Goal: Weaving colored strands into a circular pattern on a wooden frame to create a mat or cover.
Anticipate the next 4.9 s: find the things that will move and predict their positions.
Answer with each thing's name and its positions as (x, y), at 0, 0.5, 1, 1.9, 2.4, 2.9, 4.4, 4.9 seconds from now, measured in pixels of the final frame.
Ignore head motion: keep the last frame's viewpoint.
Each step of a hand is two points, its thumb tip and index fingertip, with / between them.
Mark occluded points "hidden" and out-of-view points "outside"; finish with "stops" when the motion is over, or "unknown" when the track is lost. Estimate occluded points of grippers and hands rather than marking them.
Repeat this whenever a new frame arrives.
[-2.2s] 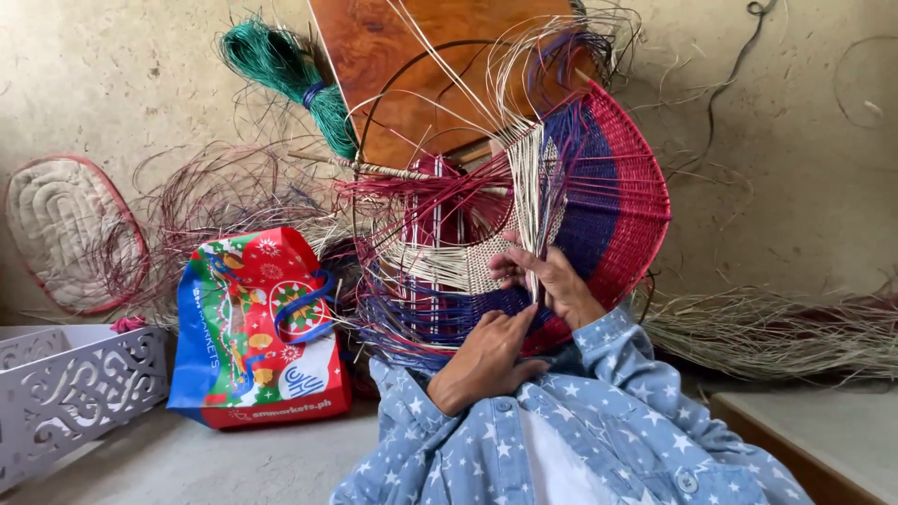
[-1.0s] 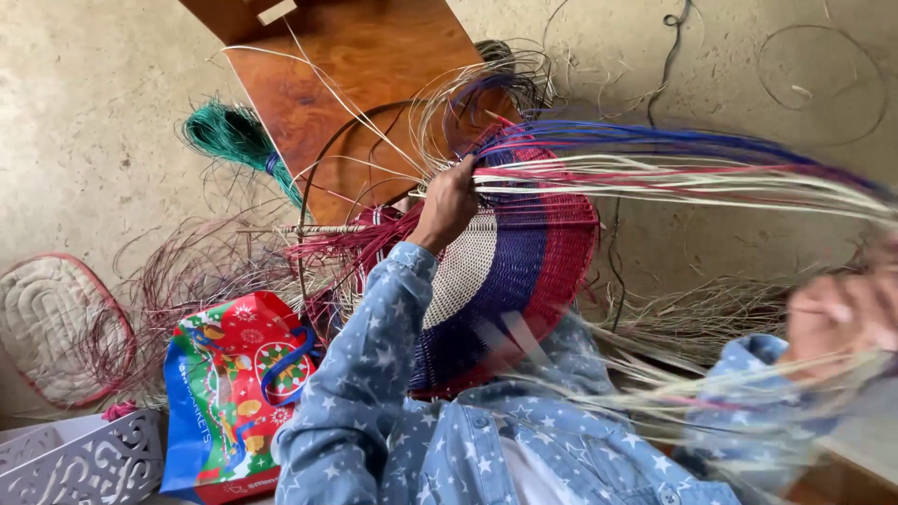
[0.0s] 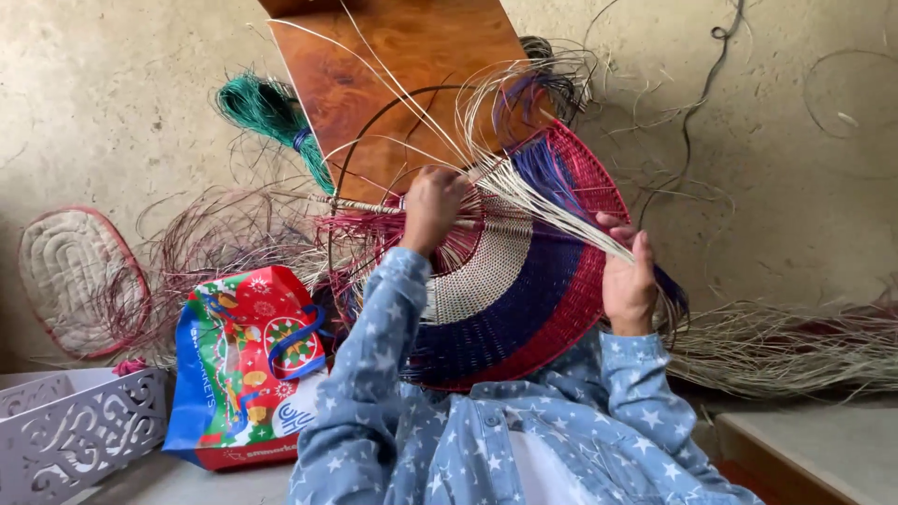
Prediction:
round red, blue and cream woven mat on hoop frame: (477, 252) (478, 239) (462, 226) (470, 265) (462, 267) (451, 268) (462, 267) (465, 267)
left hand: (476, 182)/(468, 180) (475, 167)/(471, 172) (467, 182)/(469, 181) (461, 204)/(463, 207) (459, 212)/(461, 216) (454, 210)/(454, 216) (457, 202)/(456, 208) (459, 203)/(455, 210)
right hand: (645, 234)/(608, 232) (641, 257)/(614, 245) (728, 274)/(671, 304) (481, 120)/(501, 121) (449, 147)/(463, 140) (447, 182)/(445, 154) (425, 181)/(418, 184) (444, 209)/(452, 207)

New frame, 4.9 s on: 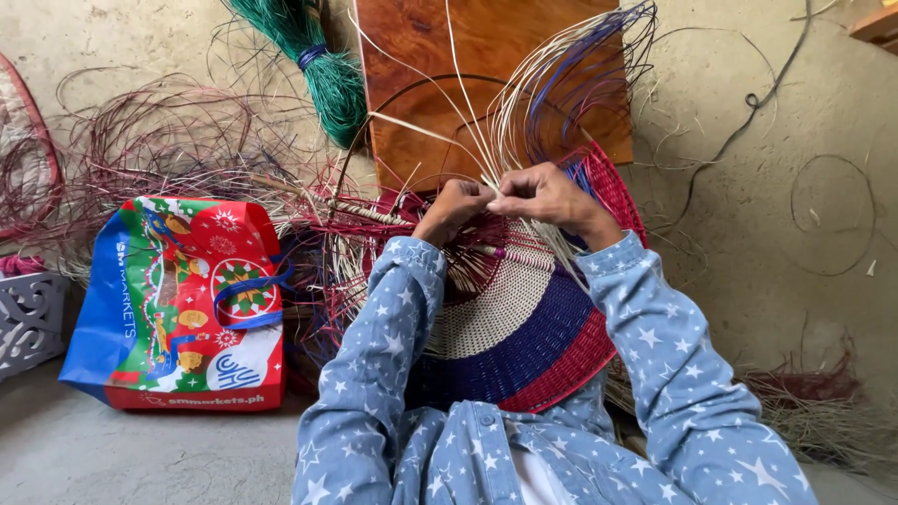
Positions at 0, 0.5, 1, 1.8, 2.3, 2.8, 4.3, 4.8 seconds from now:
left hand: (495, 195)/(488, 202) (500, 203)/(494, 206) (498, 196)/(494, 200) (505, 204)/(501, 208) (507, 202)/(499, 206) (508, 196)/(501, 197) (506, 186)/(501, 194) (512, 189)/(506, 194)
right hand: (494, 205)/(502, 205) (510, 193)/(508, 196) (501, 198)/(505, 190) (502, 185)/(513, 186) (516, 163)/(504, 170) (496, 132)/(486, 125) (510, 195)/(514, 186) (504, 190)/(509, 181)

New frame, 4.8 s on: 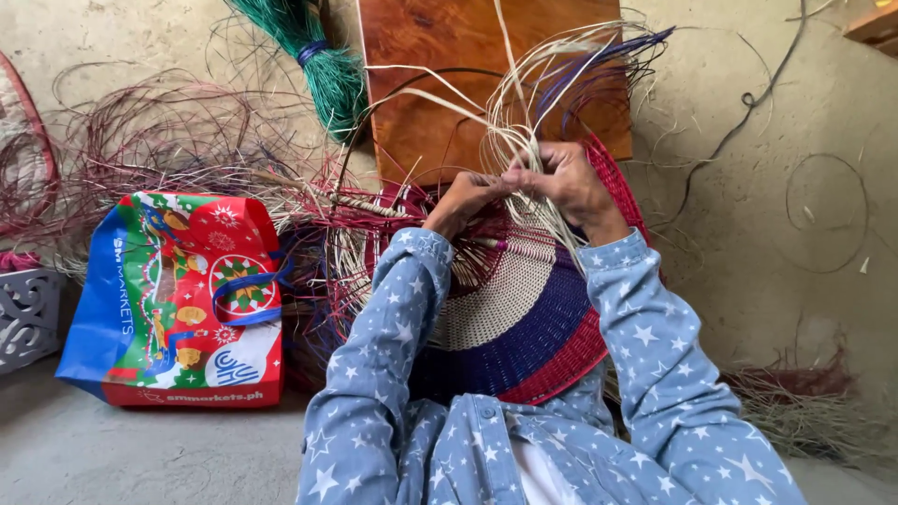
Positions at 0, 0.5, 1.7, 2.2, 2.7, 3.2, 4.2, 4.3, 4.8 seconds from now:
right hand: (501, 190)/(506, 181) (513, 173)/(511, 172) (524, 171)/(527, 189) (526, 167)/(546, 174) (496, 133)/(513, 149) (514, 184)/(527, 178) (512, 171)/(520, 167) (518, 179)/(527, 171) (518, 173)/(516, 174)

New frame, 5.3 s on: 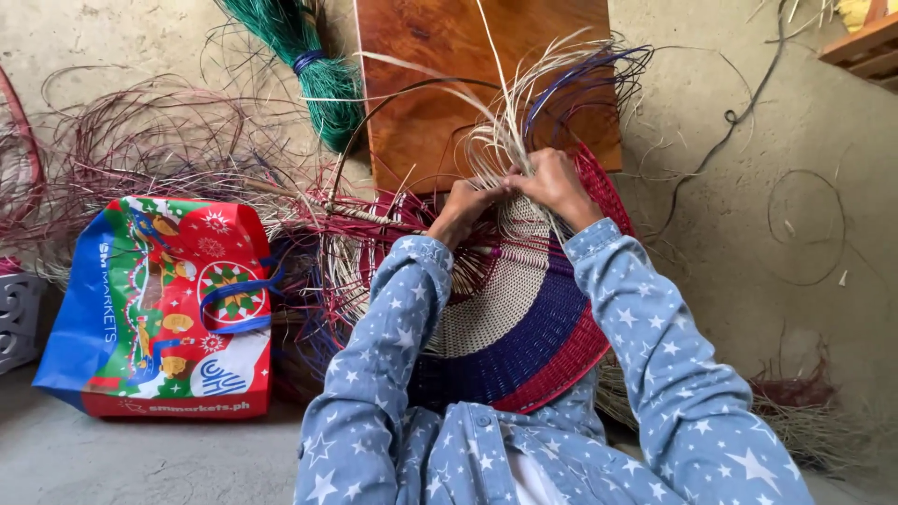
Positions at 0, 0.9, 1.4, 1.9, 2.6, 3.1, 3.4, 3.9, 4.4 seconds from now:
round red, blue and cream woven mat on hoop frame: (483, 267) (479, 262) (480, 265) (479, 266) (478, 266) (483, 261) (480, 258) (473, 251) (483, 256)
left hand: (512, 191)/(504, 189) (514, 192)/(502, 197) (511, 189)/(505, 185) (510, 192)/(504, 184) (512, 192)/(501, 196) (487, 178)/(471, 183) (507, 180)/(480, 175) (474, 177)/(460, 160) (390, 193)/(385, 198)
right hand: (511, 179)/(521, 176) (521, 187)/(545, 192) (501, 155)/(506, 136) (511, 177)/(510, 169) (513, 191)/(519, 187) (530, 194)/(530, 189) (521, 198)/(533, 196) (529, 187)/(537, 195) (537, 212)/(544, 219)

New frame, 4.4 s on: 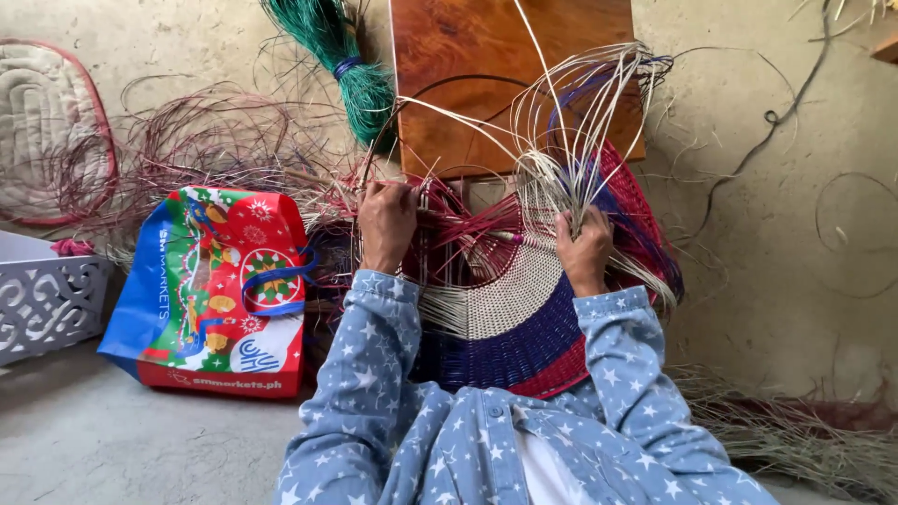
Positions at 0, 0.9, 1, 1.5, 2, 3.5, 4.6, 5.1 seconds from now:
left hand: (417, 192)/(412, 197) (423, 197)/(414, 197) (422, 199)/(414, 198) (424, 193)/(408, 197) (456, 184)/(445, 162) (557, 212)/(548, 206) (573, 204)/(552, 197) (565, 210)/(540, 196)
right hand: (561, 215)/(567, 222) (552, 225)/(561, 227) (553, 225)/(561, 227) (555, 222)/(563, 223) (568, 229)/(572, 232) (551, 198)/(567, 201) (564, 225)/(585, 229) (579, 217)/(581, 227)

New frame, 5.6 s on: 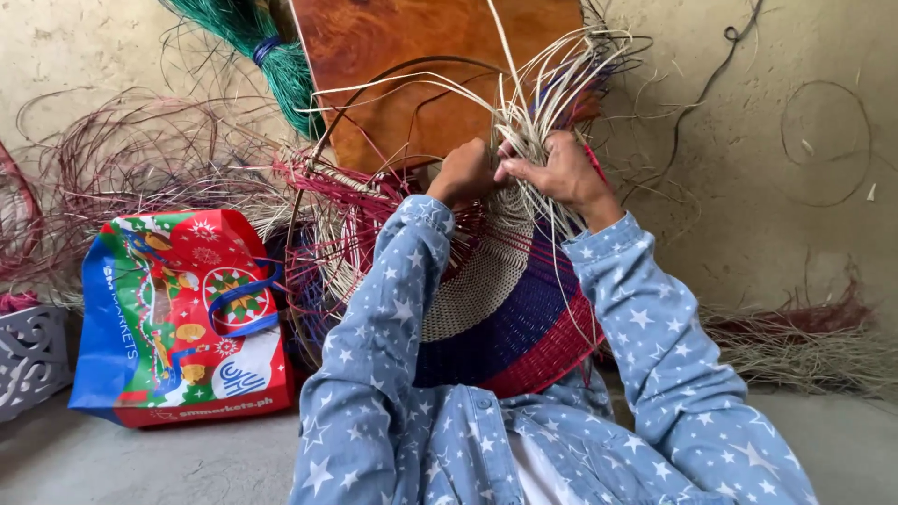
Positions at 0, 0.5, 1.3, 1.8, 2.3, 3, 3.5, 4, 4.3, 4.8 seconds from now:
left hand: (512, 181)/(485, 168) (516, 178)/(499, 175) (521, 186)/(497, 172) (519, 183)/(499, 173) (517, 180)/(502, 171) stops
right hand: (501, 168)/(506, 173) (515, 160)/(516, 152) (525, 190)/(528, 193) (504, 153)/(501, 174) (514, 163)/(515, 155) (519, 191)/(538, 189) (512, 144)/(523, 151) (517, 156)/(533, 160) (505, 187)/(510, 181) (525, 197)/(547, 186)

